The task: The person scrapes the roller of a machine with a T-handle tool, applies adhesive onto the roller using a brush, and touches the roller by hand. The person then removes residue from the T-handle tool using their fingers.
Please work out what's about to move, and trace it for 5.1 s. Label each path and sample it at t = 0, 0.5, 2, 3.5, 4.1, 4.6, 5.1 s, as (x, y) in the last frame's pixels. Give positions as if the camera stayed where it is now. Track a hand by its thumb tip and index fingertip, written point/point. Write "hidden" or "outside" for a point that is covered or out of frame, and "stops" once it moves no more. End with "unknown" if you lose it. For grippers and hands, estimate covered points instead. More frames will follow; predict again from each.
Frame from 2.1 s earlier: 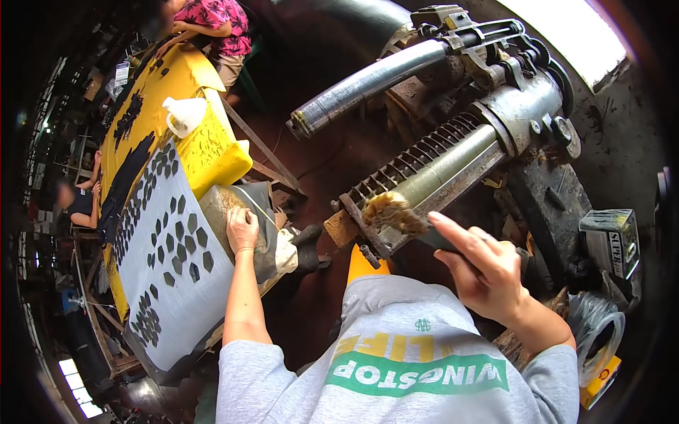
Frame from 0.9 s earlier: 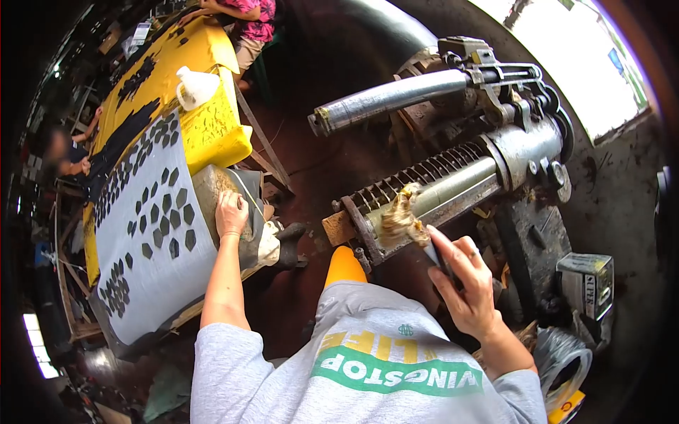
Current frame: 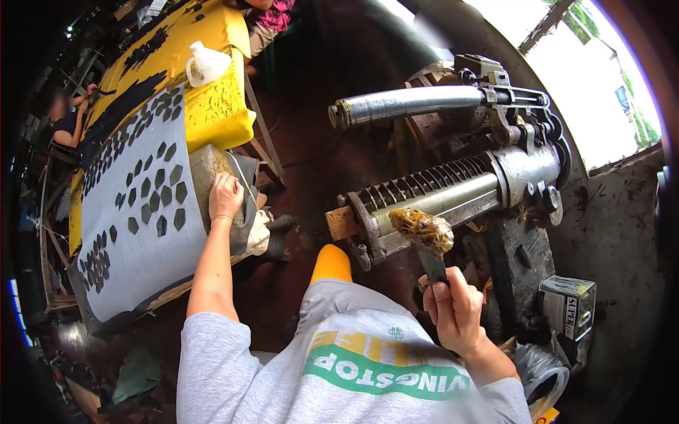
flat metal spatula with a sticky brown glob: (429, 254) (405, 255) (439, 276) (423, 260) (408, 230) (416, 215) (411, 221)
right hand: (430, 286)/(429, 283) (415, 281)/(416, 282) (434, 292)/(429, 289) (428, 276)/(424, 273) (430, 261)/(437, 262) (432, 255)/(442, 253) (432, 259)/(439, 255)

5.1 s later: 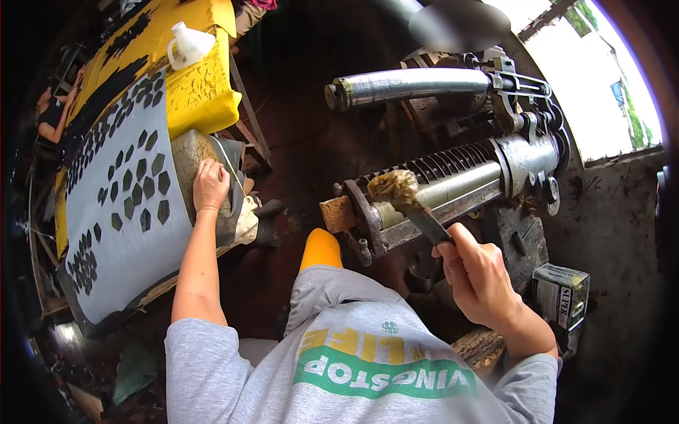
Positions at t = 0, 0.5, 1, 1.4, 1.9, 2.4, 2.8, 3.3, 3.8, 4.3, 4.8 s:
flat metal spatula with a sticky brown glob: (417, 214) (410, 215) (405, 222) (410, 224) (409, 222) (411, 210) (406, 219) (406, 234) (410, 237) (409, 238) (426, 256)
right hand: (439, 256)/(447, 252) (439, 250)/(450, 251) (437, 258)/(448, 258) (439, 260)/(452, 261) (435, 258)/(448, 260) (438, 251)/(448, 251) (436, 255)/(448, 255) (434, 267)/(444, 267) (435, 272)/(443, 272) (430, 269)/(437, 269) (436, 283)/(441, 281)

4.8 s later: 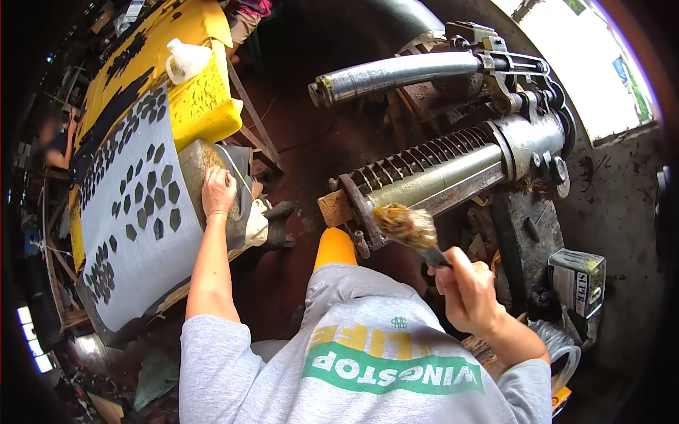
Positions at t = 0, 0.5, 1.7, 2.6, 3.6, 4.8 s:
flat metal spatula with a sticky brown glob: (423, 245) (423, 242) (431, 248) (418, 245) (574, 255) hidden
right hand: (436, 272)/(440, 270) (434, 269)/(436, 268) (435, 272)/(434, 276) (428, 269)/(426, 272) (556, 260)/(563, 257) (523, 229)/(519, 229)

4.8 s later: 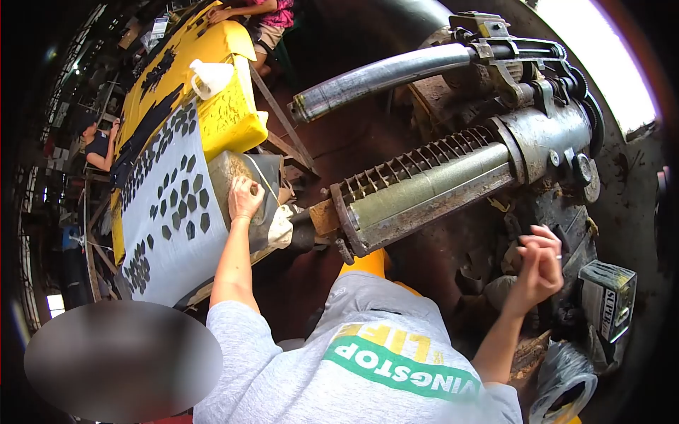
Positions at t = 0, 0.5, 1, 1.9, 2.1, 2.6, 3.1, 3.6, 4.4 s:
right hand: (528, 241)/(524, 240) (368, 289)/(371, 239) (379, 276)/(359, 243) (372, 268)/(355, 233) (380, 262)/(358, 231) (389, 262)/(364, 232) (379, 265)/(363, 231) (380, 256)/(380, 248) (382, 265)/(374, 230)

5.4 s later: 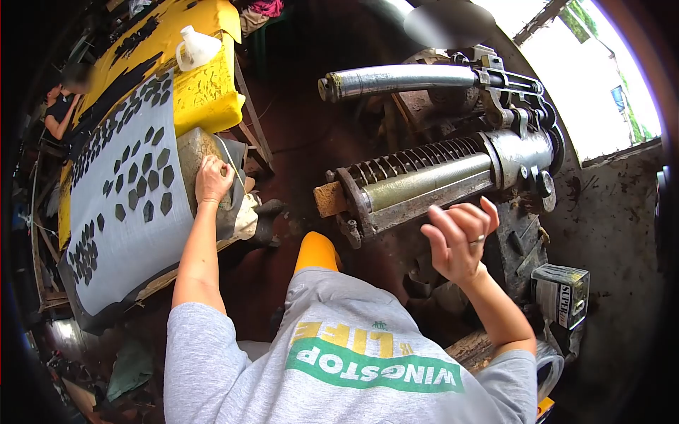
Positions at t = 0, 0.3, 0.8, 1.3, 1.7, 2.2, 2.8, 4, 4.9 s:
black T-handle tool: (518, 243) (518, 243) (518, 243) (518, 243) (518, 243) (518, 243) (518, 243) (518, 240) (631, 262)
left hand: (227, 166)/(223, 168) (226, 166)/(222, 168) (227, 167)/(222, 170) (226, 166)/(222, 169) (228, 167)/(224, 171) (229, 165)/(224, 170) (231, 164)/(224, 168) (231, 163)/(221, 169) (510, 152)/(520, 95)
right hand: (431, 226)/(431, 209) (448, 226)/(461, 211) (485, 241)/(477, 230) (482, 247)/(476, 244) (481, 241)/(473, 229) (511, 236)/(492, 229) (497, 234)/(481, 245) (510, 244)/(518, 235) (644, 274)/(638, 236)

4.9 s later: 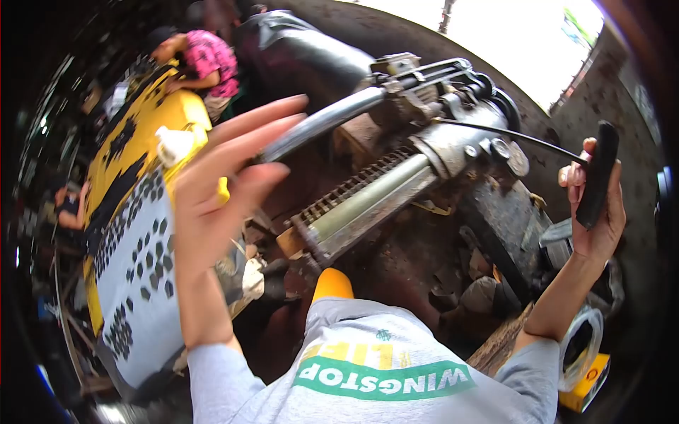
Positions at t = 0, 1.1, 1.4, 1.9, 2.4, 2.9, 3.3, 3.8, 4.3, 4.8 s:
black T-handle tool: (592, 170) (281, 76) (273, 105) (289, 119) (307, 103) (308, 111) (321, 120) (332, 107) (355, 102) (388, 129)
left hand: (278, 169)/(291, 122) (295, 164)/(303, 156) (288, 177)/(297, 166) (288, 197)/(287, 171) (297, 194)/(299, 176) (299, 198)/(303, 178) (307, 197)/(306, 175) (309, 199)/(306, 181) (312, 195)/(313, 174) (323, 200)/(323, 183)
right hand: (618, 171)/(588, 136) (259, 125)/(248, 129) (255, 140)/(246, 143) (266, 145)/(260, 143) (270, 147)/(255, 121) (279, 152)/(263, 121) (293, 152)/(278, 133) (302, 161)/(292, 145) (304, 161)/(289, 135) (316, 174)/(317, 166)

